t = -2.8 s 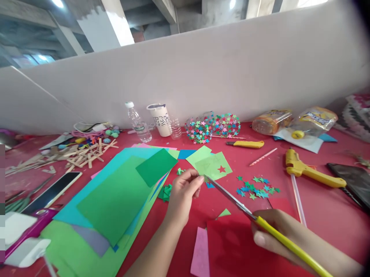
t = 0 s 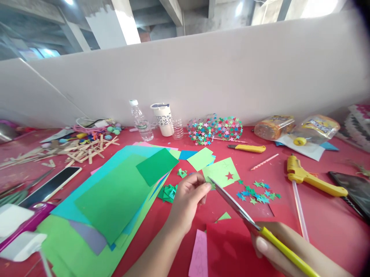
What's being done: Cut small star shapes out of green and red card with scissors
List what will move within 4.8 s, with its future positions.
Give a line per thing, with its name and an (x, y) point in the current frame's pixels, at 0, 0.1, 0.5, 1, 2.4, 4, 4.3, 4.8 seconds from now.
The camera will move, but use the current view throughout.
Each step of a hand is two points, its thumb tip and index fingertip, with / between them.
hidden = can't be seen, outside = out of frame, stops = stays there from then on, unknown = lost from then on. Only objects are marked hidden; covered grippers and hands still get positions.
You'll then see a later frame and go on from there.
light green card with star cutouts: (221, 173) (223, 174) (223, 176) (218, 174) (228, 186) (216, 190) stops

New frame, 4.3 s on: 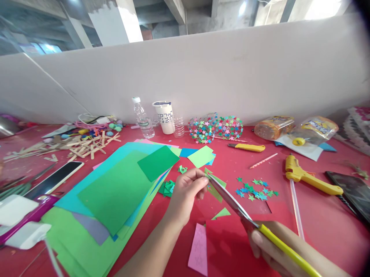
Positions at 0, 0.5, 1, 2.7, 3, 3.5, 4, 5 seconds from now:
light green card with star cutouts: (215, 185) (215, 186) (214, 185) (216, 189) (214, 189) (214, 190) (215, 188) (223, 182)
left hand: (207, 178)/(206, 185) (207, 178)/(205, 186) (207, 178)/(205, 184) (204, 183)/(200, 187) (205, 182)/(201, 187) (205, 184)/(199, 188) (206, 182)/(201, 188) (209, 179)/(207, 185)
right hand: (246, 230)/(255, 255) (248, 227)/(257, 254) (247, 228)/(259, 255) (248, 233)/(256, 252) (250, 232)/(261, 259) (250, 232)/(263, 261) (248, 230)/(262, 259) (235, 225)/(253, 255)

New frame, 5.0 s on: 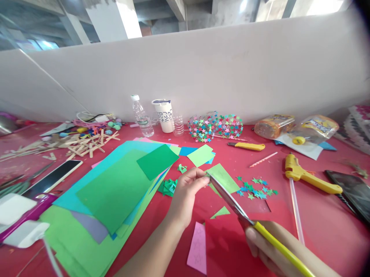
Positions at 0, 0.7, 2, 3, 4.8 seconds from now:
yellow-handled scissors: (254, 224) (259, 214) (279, 174) hidden (262, 214)
light green card with star cutouts: (222, 181) (220, 183) (246, 173) (239, 203) (208, 177)
left hand: (208, 178)/(207, 184) (208, 179)/(206, 183) (247, 192)/(245, 189) (243, 201)/(243, 204) (214, 175)/(213, 175)
right hand: (234, 224)/(252, 254) (242, 216)/(255, 240) (252, 181)/(248, 180) unknown

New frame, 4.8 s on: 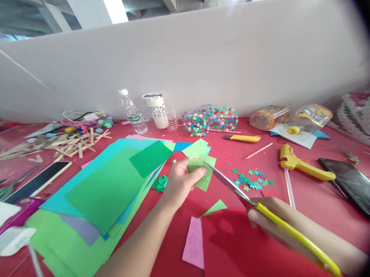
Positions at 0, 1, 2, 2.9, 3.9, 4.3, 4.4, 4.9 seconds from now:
light green card with star cutouts: (202, 171) (201, 171) (207, 173) (210, 174) (207, 159) (195, 159) stops
left hand: (208, 168)/(207, 169) (208, 168)/(206, 171) (209, 169)/(211, 175) (214, 168)/(214, 176) (210, 168)/(206, 169) (206, 164)/(203, 166) (206, 163)/(203, 165) (204, 164)/(204, 170)
right hand: (250, 216)/(262, 231) (237, 211)/(263, 226) (248, 212)/(258, 229) (242, 204)/(253, 226) (236, 205)/(259, 217) (231, 210)/(256, 222) (232, 210)/(256, 222) (240, 219)/(258, 234)

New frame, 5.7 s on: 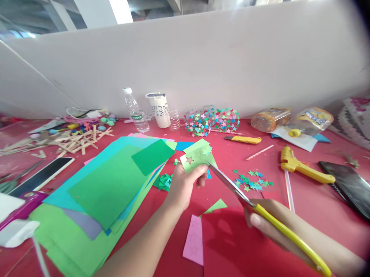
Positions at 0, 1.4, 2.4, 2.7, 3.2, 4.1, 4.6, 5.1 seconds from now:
light green card with star cutouts: (197, 157) (200, 157) (200, 157) (199, 157) (200, 157) (203, 163) stops
left hand: (207, 166)/(205, 169) (205, 165)/(202, 169) (205, 165)/(197, 172) (205, 165)/(197, 172) (205, 165)/(198, 173) (208, 164)/(202, 170) (211, 165)/(206, 167) (210, 166)/(206, 168)
right hand: (248, 218)/(265, 238) (248, 220)/(263, 236) (238, 208)/(260, 225) (236, 208)/(261, 224) (235, 211)/(260, 223) (242, 209)/(254, 227) (239, 206)/(253, 225) (240, 204)/(253, 224)

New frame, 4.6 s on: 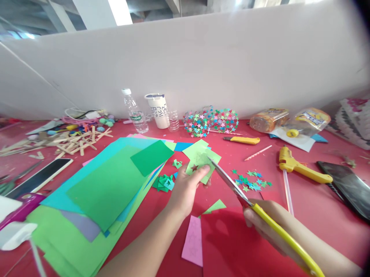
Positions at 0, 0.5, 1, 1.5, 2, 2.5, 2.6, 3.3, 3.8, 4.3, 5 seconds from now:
light green card with star cutouts: (203, 164) (203, 164) (203, 164) (200, 155) (200, 154) (200, 152) (200, 152) stops
left hand: (209, 166)/(205, 167) (208, 166)/(205, 169) (208, 166)/(207, 170) (203, 162)/(197, 171) (205, 162)/(203, 165) (204, 159)/(203, 165) (203, 161)/(204, 165) (204, 163)/(201, 176) (204, 164)/(200, 178) (204, 165)/(200, 177) (204, 163)/(203, 173)
right hand: (238, 206)/(252, 225) (239, 205)/(252, 224) (238, 205)/(257, 223) (232, 208)/(256, 221) (231, 208)/(256, 221) (232, 207)/(254, 222) (232, 207)/(255, 222) (245, 213)/(265, 231) (249, 213)/(255, 234) (246, 209)/(256, 232) (240, 211)/(261, 231)

